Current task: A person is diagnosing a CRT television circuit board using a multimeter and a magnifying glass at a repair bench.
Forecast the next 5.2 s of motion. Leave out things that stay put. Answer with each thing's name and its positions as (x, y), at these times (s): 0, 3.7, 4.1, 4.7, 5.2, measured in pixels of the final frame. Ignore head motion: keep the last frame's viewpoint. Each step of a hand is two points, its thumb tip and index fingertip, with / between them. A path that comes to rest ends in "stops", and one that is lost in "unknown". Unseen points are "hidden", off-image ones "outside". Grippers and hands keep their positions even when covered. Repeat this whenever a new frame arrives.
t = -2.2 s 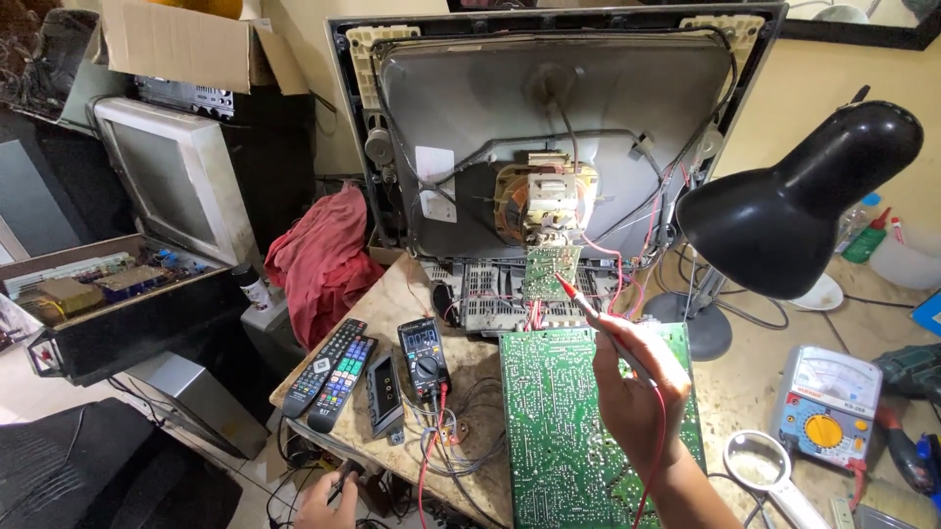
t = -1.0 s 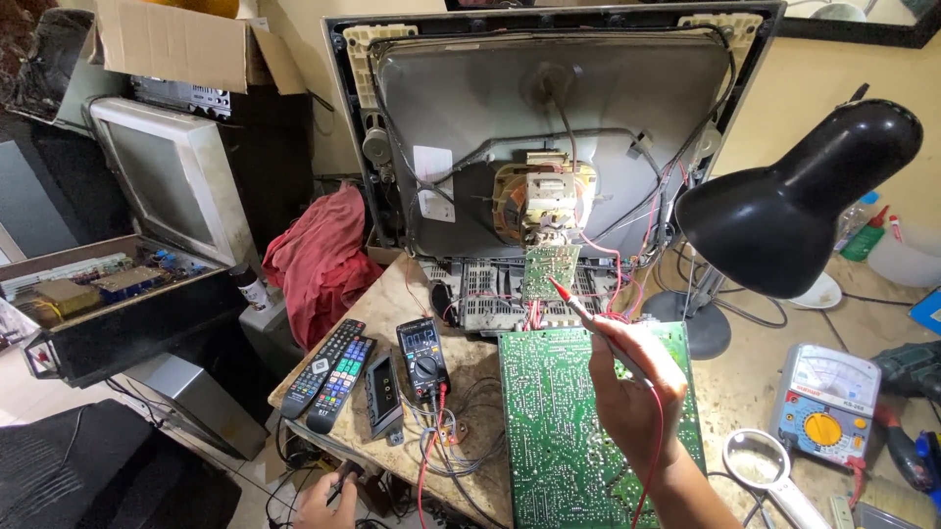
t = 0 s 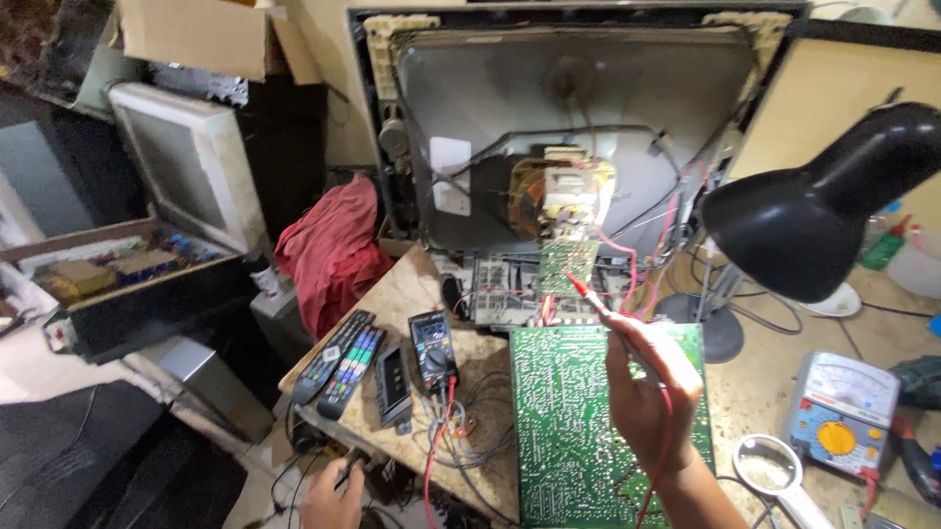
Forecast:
red multimeter probe with grey handle: (616, 326) outside outside outside outside
black multimeter probe: (346, 472) hidden hidden outside outside
right hand: (612, 337)/(608, 323) (663, 316)/(669, 320) (660, 317)/(677, 324) (790, 527)/outside outside

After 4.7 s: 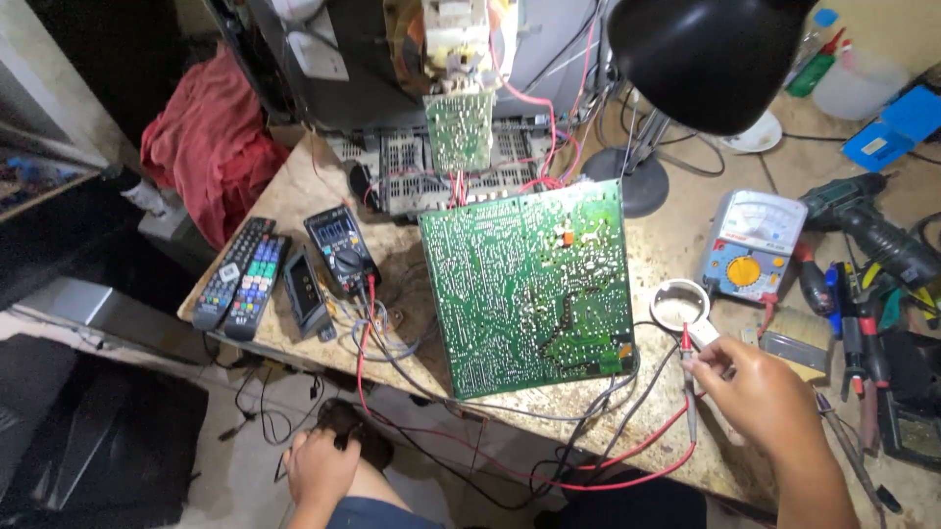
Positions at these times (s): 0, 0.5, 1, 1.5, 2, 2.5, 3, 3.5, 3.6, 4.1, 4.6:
red multimeter probe with grey handle: (688, 376) (687, 369) (684, 357) (761, 278) (715, 245) (717, 254) (711, 258) (713, 259) (713, 261) (692, 272) (647, 299)
right hand: (688, 363)/(701, 375) (675, 383)/(687, 380) (697, 391)/(667, 343) (751, 275)/(727, 240) (707, 246)/(703, 231) (711, 260)/(706, 241) (707, 261)/(699, 245) (709, 262)/(705, 248) (707, 262)/(701, 249) (686, 276)/(677, 262) (634, 299)/(626, 291)

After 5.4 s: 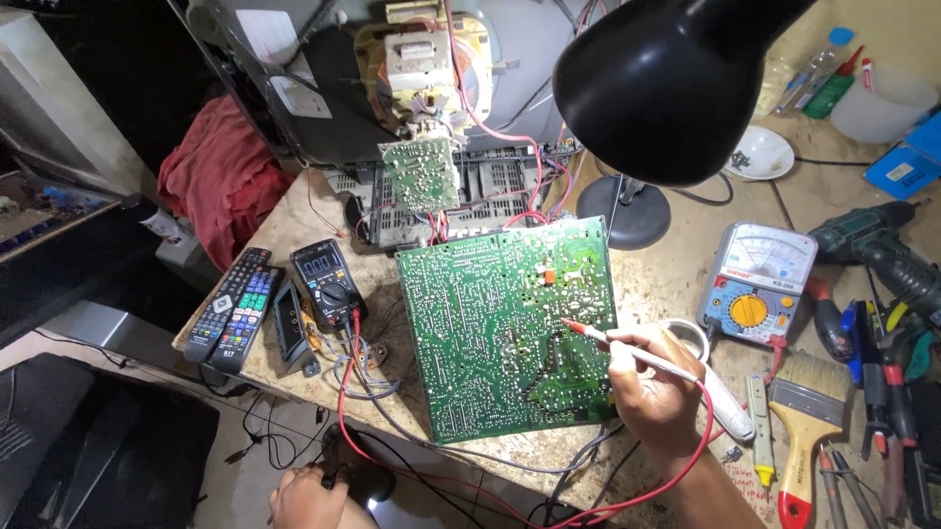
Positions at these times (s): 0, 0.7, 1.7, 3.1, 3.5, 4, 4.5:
red multimeter probe with grey handle: (629, 348) (633, 349) (636, 334) (646, 332) (644, 338) (640, 339) (640, 347)
right hand: (620, 346)/(610, 341) (621, 350)/(613, 340) (630, 343)/(635, 320) (643, 341)/(641, 321) (639, 345)/(637, 325) (635, 346)/(634, 325) (632, 353)/(630, 329)

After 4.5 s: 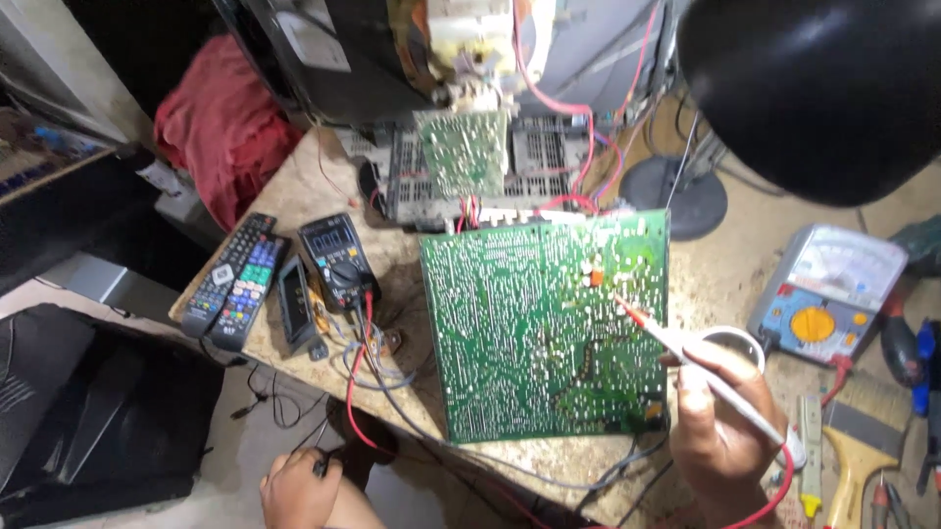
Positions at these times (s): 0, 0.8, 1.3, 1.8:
red multimeter probe with grey handle: (698, 369) (702, 370) (743, 397) (697, 438)
right hand: (690, 376)/(689, 347) (692, 376)/(693, 351) (737, 416)/(727, 385) (744, 420)/(762, 399)

